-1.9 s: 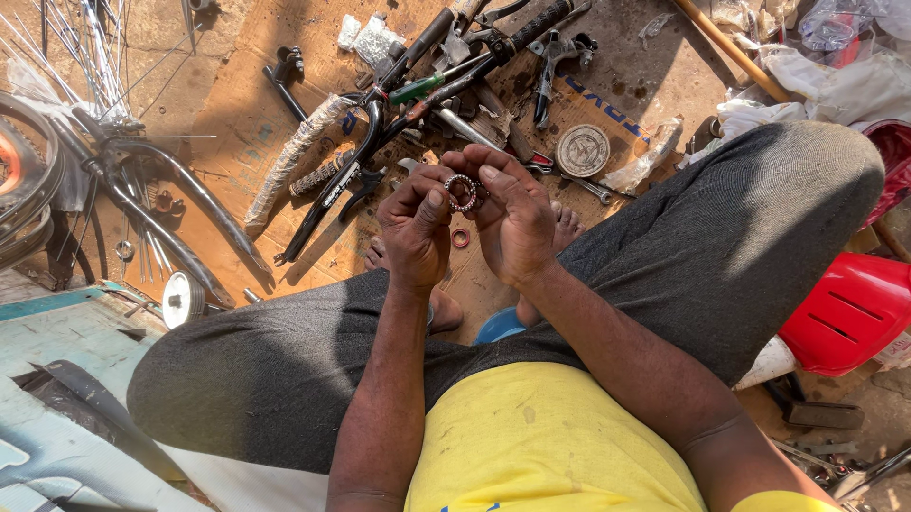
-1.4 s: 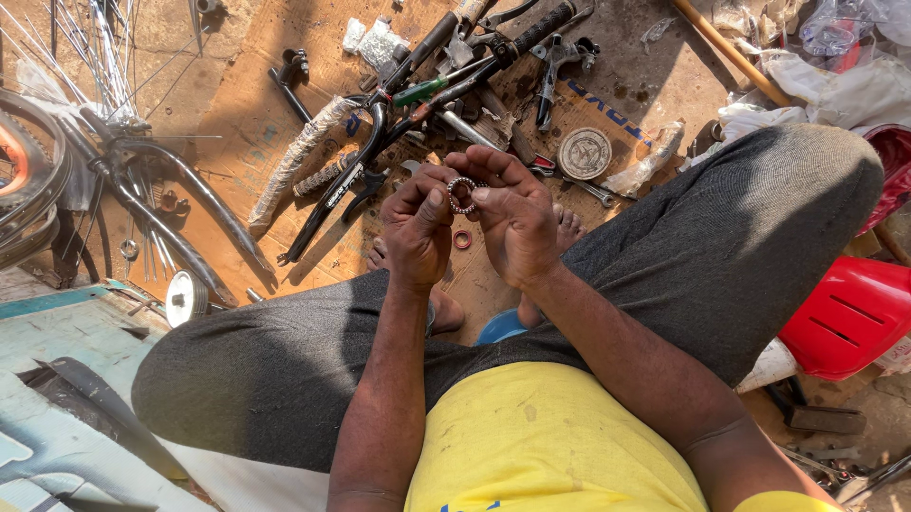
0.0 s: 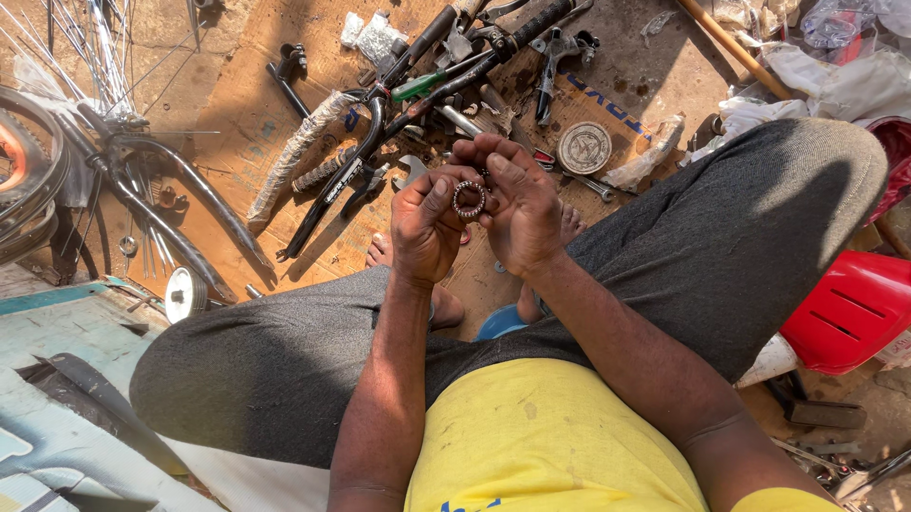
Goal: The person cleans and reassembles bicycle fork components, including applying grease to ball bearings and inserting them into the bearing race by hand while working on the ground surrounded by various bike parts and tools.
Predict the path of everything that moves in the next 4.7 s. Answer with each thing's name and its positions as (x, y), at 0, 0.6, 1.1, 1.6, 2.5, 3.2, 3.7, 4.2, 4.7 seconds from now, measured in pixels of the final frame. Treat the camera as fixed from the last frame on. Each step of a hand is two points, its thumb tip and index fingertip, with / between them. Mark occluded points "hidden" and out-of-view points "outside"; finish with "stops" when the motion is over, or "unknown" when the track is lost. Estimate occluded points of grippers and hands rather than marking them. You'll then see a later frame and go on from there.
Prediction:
first bearing cup with steel balls: (468, 199) (472, 189) (444, 226) (431, 221) (409, 212) hidden hidden hidden hidden
red-greased bearing cup: (464, 238) (464, 238) (464, 238) (464, 238) (457, 227) (441, 172) (455, 187) (459, 190) (451, 182)
left hand: (437, 182)/(464, 178) (442, 175)/(468, 173) (445, 191)/(448, 205) (419, 199)/(414, 205) (457, 221)/(448, 213) (432, 169)/(448, 174) (445, 179)/(456, 185) (452, 189)/(461, 189) (436, 174)/(452, 175)
right hand: (499, 163)/(483, 142) (528, 140)/(497, 140) (590, 112)/(561, 125) (595, 94)/(564, 110) (534, 117)/(516, 115) (511, 145)/(456, 145) (503, 154)/(454, 146) (494, 147)/(466, 140) (506, 147)/(470, 146)

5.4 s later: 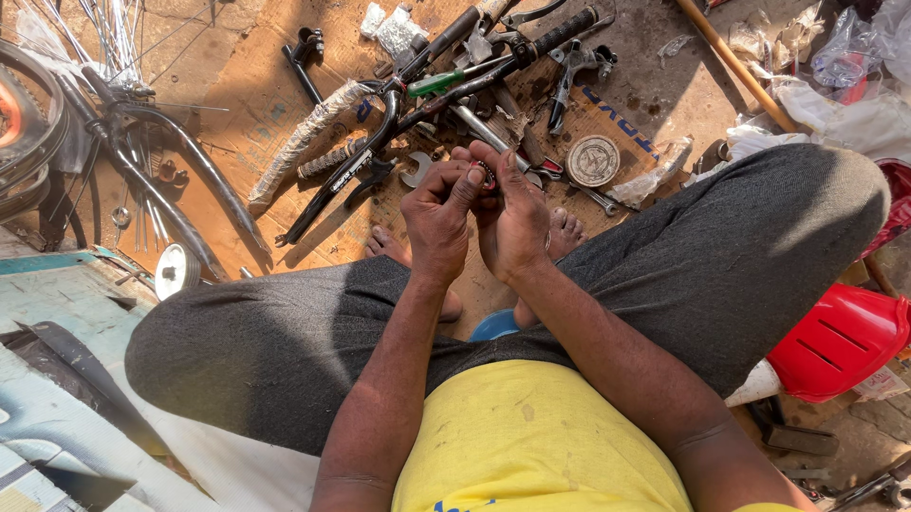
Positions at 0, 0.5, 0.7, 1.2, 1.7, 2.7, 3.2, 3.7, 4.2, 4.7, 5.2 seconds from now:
red-greased bearing cup: (483, 176) (470, 176) (475, 171) (478, 176) (478, 173) (478, 174) (480, 171) (458, 172) (456, 175) (460, 183) (507, 197)
left hand: (474, 177)/(480, 179) (448, 174)/(468, 171) (460, 167)/(476, 171) (468, 164)/(477, 175) (470, 181)/(476, 175) (467, 161)/(477, 174) (476, 168)/(479, 179) (427, 166)/(455, 173) (427, 172)/(451, 173) (430, 179)/(450, 186) (488, 193)/(499, 202)
right hand: (518, 158)/(477, 150) (535, 146)/(516, 136) (527, 143)/(495, 140) (527, 153)/(479, 146) (541, 135)/(508, 139) (524, 150)/(476, 148) (524, 146)/(473, 146) (547, 125)/(516, 140) (578, 129)/(548, 128) (603, 129)/(579, 129) (566, 138)/(529, 137)

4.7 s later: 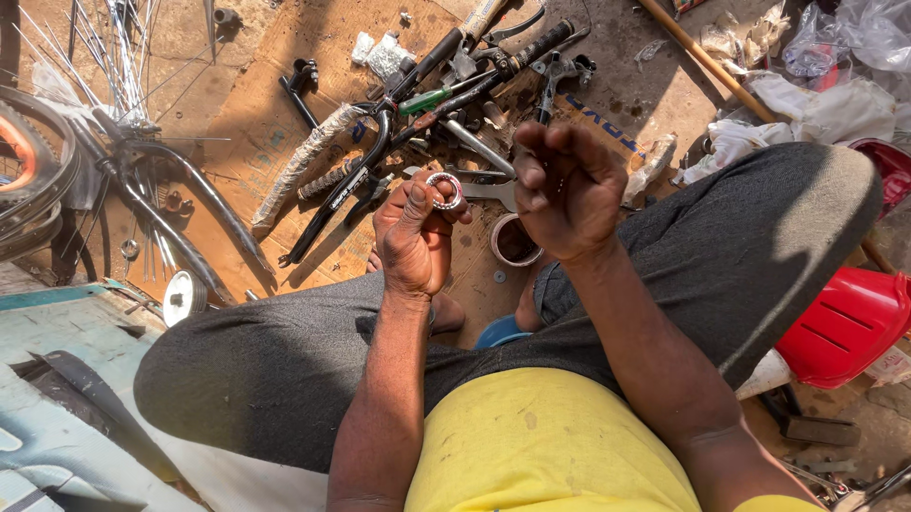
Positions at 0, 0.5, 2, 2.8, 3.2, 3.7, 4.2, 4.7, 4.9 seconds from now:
red-greased bearing cup: (444, 191) (491, 201) (472, 199) (473, 198) (469, 208) (460, 193) (463, 192) (473, 183) (474, 184)
left hand: (415, 189)/(436, 194) (472, 199)/(485, 207) (451, 204)/(464, 202) (456, 206)/(466, 202) (436, 205)/(456, 215) (440, 201)/(452, 199) (449, 202)/(457, 198) (477, 196)/(469, 197) (480, 197)/(472, 198)
right hand: (581, 129)/(557, 131) (546, 140)/(510, 142) (495, 182)/(475, 149) (537, 144)/(485, 146) (562, 112)/(532, 127) (506, 177)/(487, 160) (513, 171)/(483, 157) (533, 159)/(482, 136) (524, 163)/(480, 138)

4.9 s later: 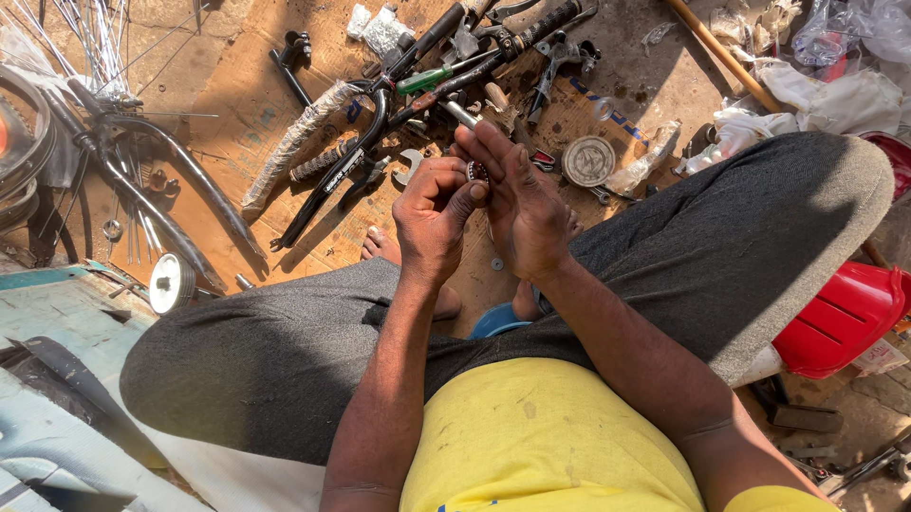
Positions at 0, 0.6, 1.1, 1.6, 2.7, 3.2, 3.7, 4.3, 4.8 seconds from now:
red-greased bearing cup: (477, 174) (477, 187) (448, 175) (400, 134) (427, 142) (431, 143) (444, 150) (464, 154) (471, 164)
small plastic bag of ball bearings: hidden hidden hidden hidden (521, 190) (516, 197) (521, 228) hidden hidden
left hand: (483, 187)/(474, 188) (465, 199)/(470, 195) (425, 179)/(436, 180) (364, 133)/(389, 145) (391, 139)/(423, 130) (398, 142)/(425, 133) (413, 143)/(439, 143) (432, 145)/(455, 157) (451, 153)/(468, 165)
right hand: (530, 153)/(483, 125) (516, 160)/(490, 143) (623, 89)/(602, 94) (541, 210)/(541, 207) (539, 168)/(525, 168) (527, 176)/(515, 175) (521, 213)/(525, 207) (524, 164)/(507, 163) (525, 146)/(493, 155)

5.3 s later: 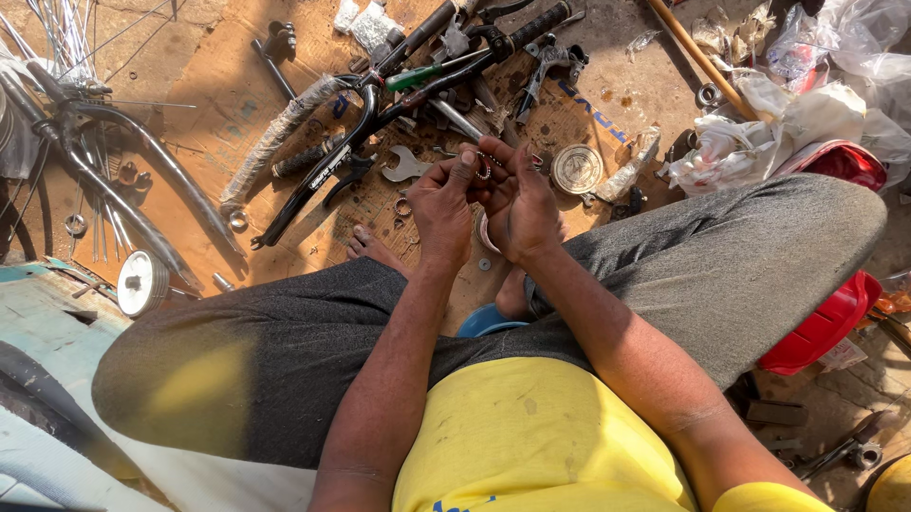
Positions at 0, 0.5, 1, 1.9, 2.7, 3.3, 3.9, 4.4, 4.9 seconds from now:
red-greased bearing cup: (480, 165) (479, 166) (480, 169) (468, 170) (473, 172) (463, 173) (464, 175) (468, 178) (475, 181)
left hand: (467, 158)/(477, 168) (463, 162)/(474, 162) (468, 160)/(475, 168) (456, 160)/(465, 171) (458, 165)/(468, 163) (435, 165)/(453, 162) (433, 163)/(453, 166) (444, 164)/(460, 162) (452, 168)/(466, 167)
right hand: (534, 148)/(487, 144) (526, 144)/(479, 140) (530, 143)/(481, 139) (516, 144)/(474, 145) (500, 143)/(475, 147) (504, 155)/(478, 145) (489, 178)/(480, 143) (501, 168)/(481, 143) (509, 162)/(484, 143)

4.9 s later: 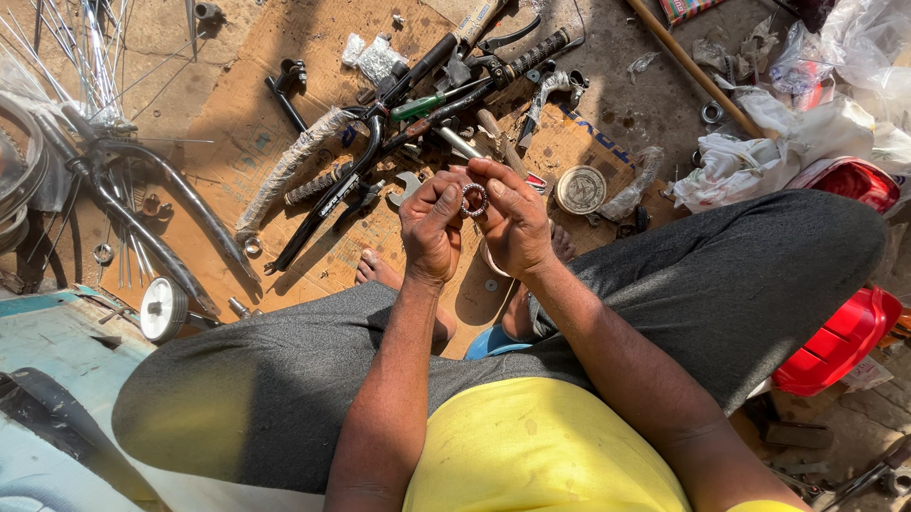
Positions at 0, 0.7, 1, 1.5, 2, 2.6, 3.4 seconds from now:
red-greased bearing cup: (473, 199) (408, 165) (330, 159) (289, 159) (286, 170) (442, 181) (520, 153)
round jar lid: (581, 189) (565, 185) (570, 174) (491, 244) (504, 245) (518, 246) (518, 246)
left hand: (450, 188)/(463, 187) (374, 158)/(398, 160) (290, 162)/(324, 161) (242, 164)/(276, 157) (239, 176)/(273, 163) (414, 168)/(434, 171) (376, 179)/(352, 168)
right hand: (505, 180)/(480, 163) (548, 178)/(551, 173) (554, 193)/(570, 146) (506, 263)/(487, 219) (467, 264)/(475, 227) (449, 223)/(445, 152) (527, 133)/(524, 136)

